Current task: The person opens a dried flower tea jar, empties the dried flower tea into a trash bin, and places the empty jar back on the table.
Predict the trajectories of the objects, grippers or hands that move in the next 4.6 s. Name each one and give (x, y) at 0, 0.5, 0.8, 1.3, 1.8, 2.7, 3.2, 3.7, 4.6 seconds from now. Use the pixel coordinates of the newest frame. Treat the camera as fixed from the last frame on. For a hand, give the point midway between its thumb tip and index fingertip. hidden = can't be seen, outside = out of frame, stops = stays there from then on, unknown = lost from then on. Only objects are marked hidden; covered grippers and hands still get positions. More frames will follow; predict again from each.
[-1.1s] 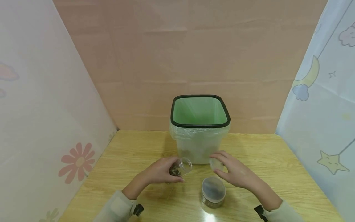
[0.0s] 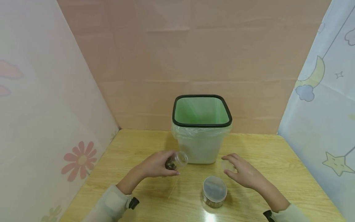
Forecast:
small clear jar of dried flower tea: (176, 161) (174, 158) (173, 155) (172, 152) (171, 148) (165, 133) (162, 125) (160, 114) (160, 100)
small translucent jar lid: (227, 165) (231, 166) (232, 167) (233, 170) (235, 174) (236, 175) (237, 175) (237, 175) (240, 177)
left hand: (182, 168) (179, 165) (178, 163) (178, 159) (176, 156) (169, 142) (166, 132) (163, 121) (162, 107)
right hand: (227, 166) (230, 168) (231, 169) (233, 173) (235, 176) (238, 177) (238, 177) (238, 177) (236, 165)

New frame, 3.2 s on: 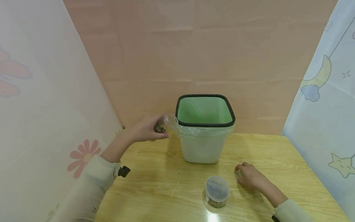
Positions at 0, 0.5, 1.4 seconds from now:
small clear jar of dried flower tea: (165, 124) (163, 113) (163, 99)
left hand: (169, 132) (166, 120) (165, 106)
right hand: (241, 177) (241, 177) (239, 165)

